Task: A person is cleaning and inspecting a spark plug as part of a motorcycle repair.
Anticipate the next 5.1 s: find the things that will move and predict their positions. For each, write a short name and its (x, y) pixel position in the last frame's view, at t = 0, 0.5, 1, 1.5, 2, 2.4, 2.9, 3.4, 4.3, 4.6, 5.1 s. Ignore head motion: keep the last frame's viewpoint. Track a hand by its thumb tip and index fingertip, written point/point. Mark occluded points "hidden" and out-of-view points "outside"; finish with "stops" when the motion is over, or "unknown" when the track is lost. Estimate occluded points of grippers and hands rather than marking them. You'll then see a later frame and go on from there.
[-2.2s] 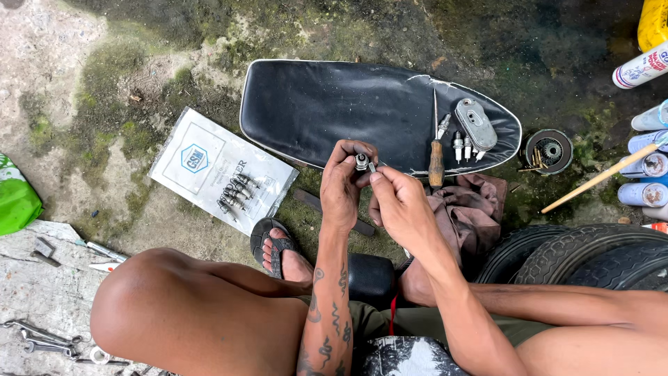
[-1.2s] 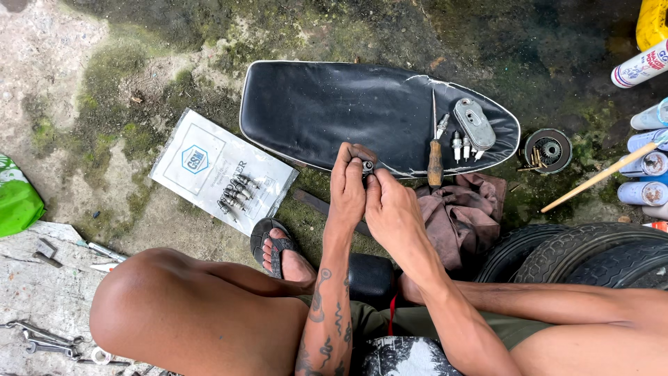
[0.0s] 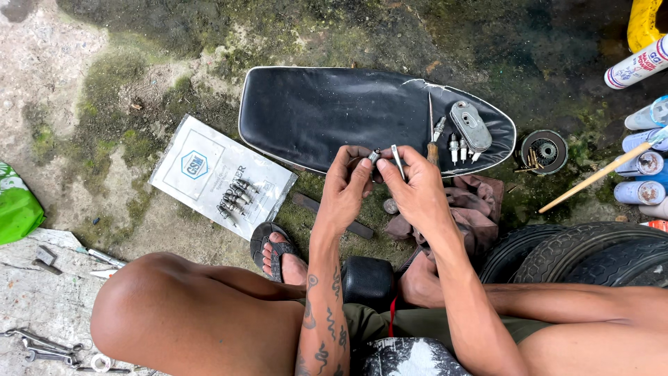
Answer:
metal spark plug: (373, 159) (368, 166) (369, 158) (361, 155) (357, 160) (365, 153) (366, 155) (366, 156) (374, 160) (375, 158) (369, 162)
thin flat metal tool: (399, 164) (398, 164) (394, 155) (384, 156) (377, 157) (378, 153) (379, 153) (376, 156) (401, 149) stops
left hand: (366, 161)/(373, 156) (359, 157)/(374, 155) (360, 157)/(373, 153) (359, 156)/(367, 145) (368, 158)/(362, 142) (363, 158)/(366, 145) (364, 157)/(369, 147) (366, 158)/(369, 147) (376, 163)/(372, 139) (379, 164)/(379, 141) (381, 164)/(381, 144)
right hand: (381, 162)/(377, 157) (382, 161)/(376, 158) (386, 161)/(377, 161) (390, 163)/(374, 162) (382, 156)/(373, 152) (382, 155)/(374, 153) (382, 154)/(374, 151) (380, 158)/(374, 150) (388, 153)/(381, 148) stops

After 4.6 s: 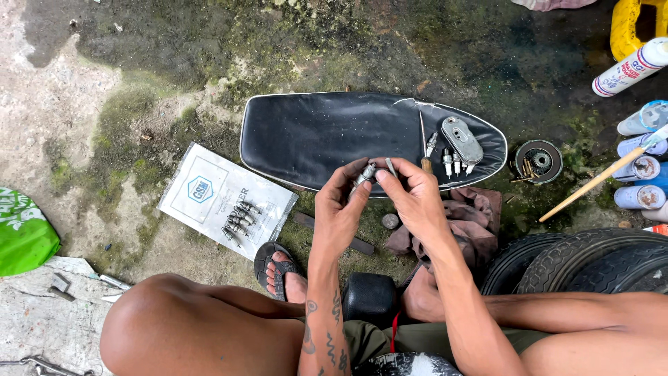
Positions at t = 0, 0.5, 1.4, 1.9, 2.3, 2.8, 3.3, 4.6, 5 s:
metal spark plug: (364, 176) (358, 181) (347, 184) (352, 185) (343, 183) stops
thin flat metal tool: (391, 167) (390, 170) (369, 177) (374, 173) (378, 170) (369, 176) stops
left hand: (368, 183)/(368, 161) (370, 182)/(368, 163) (362, 179)/(361, 164) (366, 182)/(366, 169) (351, 176)/(354, 164) (358, 179)/(358, 168) stops
right hand: (379, 172)/(371, 164) (376, 168)/(369, 164) (373, 181)/(365, 167) (377, 177)/(367, 162) (386, 174)/(369, 169) (375, 176)/(364, 179) (369, 176)/(363, 176) (368, 179)/(361, 186) (369, 178)/(361, 183)

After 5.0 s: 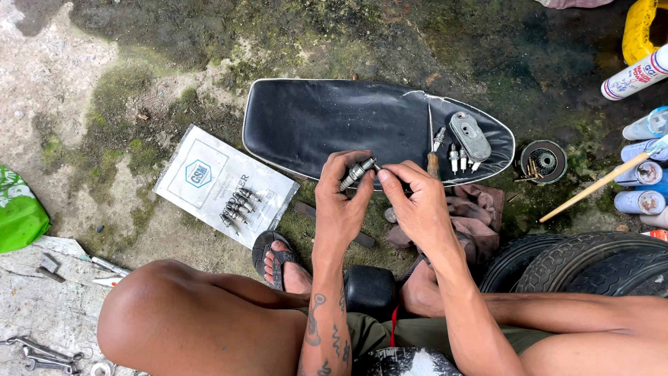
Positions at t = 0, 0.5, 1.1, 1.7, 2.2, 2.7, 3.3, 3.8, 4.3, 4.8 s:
right hand: (383, 169)/(374, 174) (382, 169)/(372, 175) (386, 165)/(374, 178) (383, 170)/(375, 176) (393, 171)/(391, 192) (392, 168)/(383, 177) (392, 172)/(386, 189) (394, 167)/(381, 176) (390, 170)/(381, 172) (386, 174)/(378, 180)

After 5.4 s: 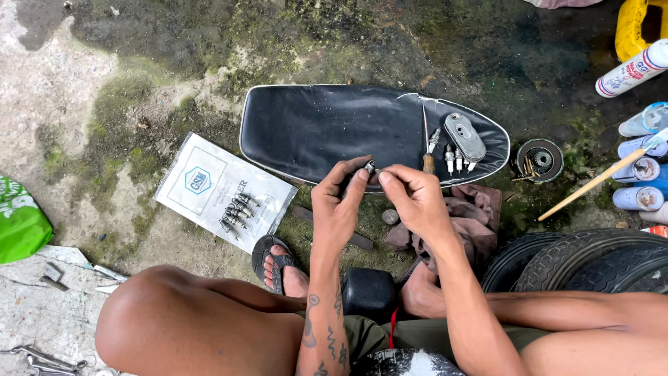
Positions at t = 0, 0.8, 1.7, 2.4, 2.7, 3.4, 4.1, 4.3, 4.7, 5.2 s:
right hand: (382, 170)/(374, 189) (379, 170)/(371, 179) (383, 169)/(374, 185) (375, 173)/(371, 174) (384, 176)/(377, 192) (383, 167)/(376, 183) (375, 172)/(373, 175) (379, 169)/(373, 166) stops

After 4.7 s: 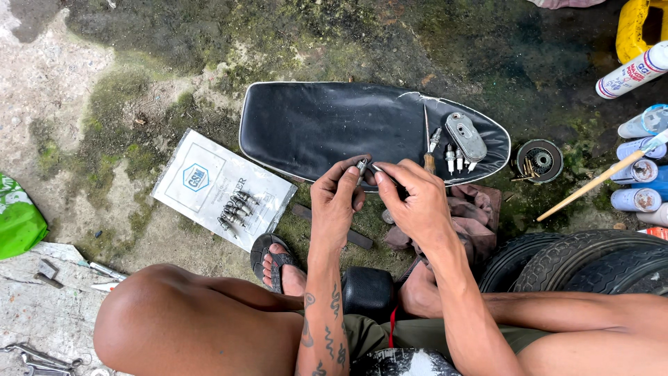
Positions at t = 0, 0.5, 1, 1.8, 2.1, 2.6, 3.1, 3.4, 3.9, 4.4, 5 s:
metal spark plug: (360, 168) (366, 171) (367, 172) (377, 175) (374, 173) (371, 171) (362, 185) (363, 176) (370, 176) (373, 179) (367, 183)
thin flat metal tool: (375, 169) (375, 171) (375, 171) (389, 168) (386, 170) (380, 172) (402, 156) (389, 166) (386, 172) (383, 179) (400, 188)
left hand: (356, 168)/(368, 156) (361, 169)/(371, 158) (364, 172)/(375, 164) (373, 178)/(380, 163) (371, 173)/(381, 167) (370, 172)/(375, 166) (357, 172)/(371, 168) (363, 178)/(366, 169) (359, 172)/(378, 167) (369, 179)/(377, 170) (372, 183)/(380, 176)
right hand: (379, 173)/(372, 166) (379, 172)/(371, 169) (381, 173)/(369, 175) (394, 170)/(382, 178) (392, 175)/(385, 175) (384, 174)/(378, 177) (403, 162)/(392, 160) (395, 173)/(384, 170) (391, 177)/(385, 172) (385, 181)/(380, 182) (386, 178)/(384, 183)

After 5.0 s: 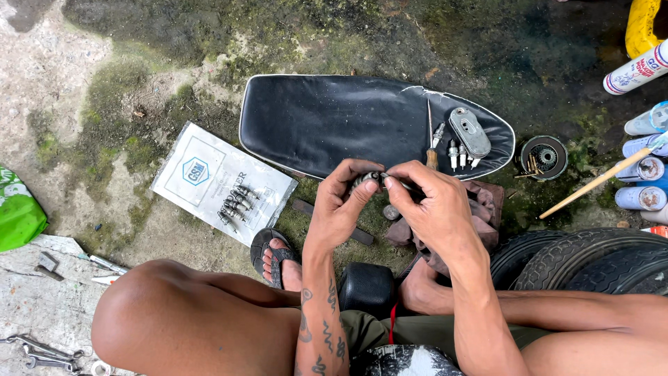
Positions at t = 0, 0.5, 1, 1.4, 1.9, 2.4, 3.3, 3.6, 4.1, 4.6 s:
metal spark plug: (367, 179) (373, 182) (360, 173) (362, 183) (346, 200) (378, 164) (358, 164) (351, 119) (372, 24) outside
thin flat metal tool: (401, 184) (404, 190) (395, 173) (404, 231) (370, 179) (390, 172) (375, 173) (395, 168) (385, 37) (415, 81)
left hand: (372, 179)/(381, 171) (375, 183)/(385, 179) (364, 175)/(372, 166) (365, 183)/(373, 178) (314, 162)/(337, 176) (366, 161)/(374, 153) (348, 161)/(363, 149) (339, 100)/(353, 101) (360, 6)/outside outside
right hand: (387, 173)/(384, 179) (388, 181)/(386, 191) (397, 182)/(391, 170) (375, 190)/(376, 193) (363, 185)/(356, 184) (367, 169)/(365, 158) (362, 173)/(355, 153) (377, 118)/(367, 119) (390, 47)/(375, 64) (385, 21)/(382, 46)

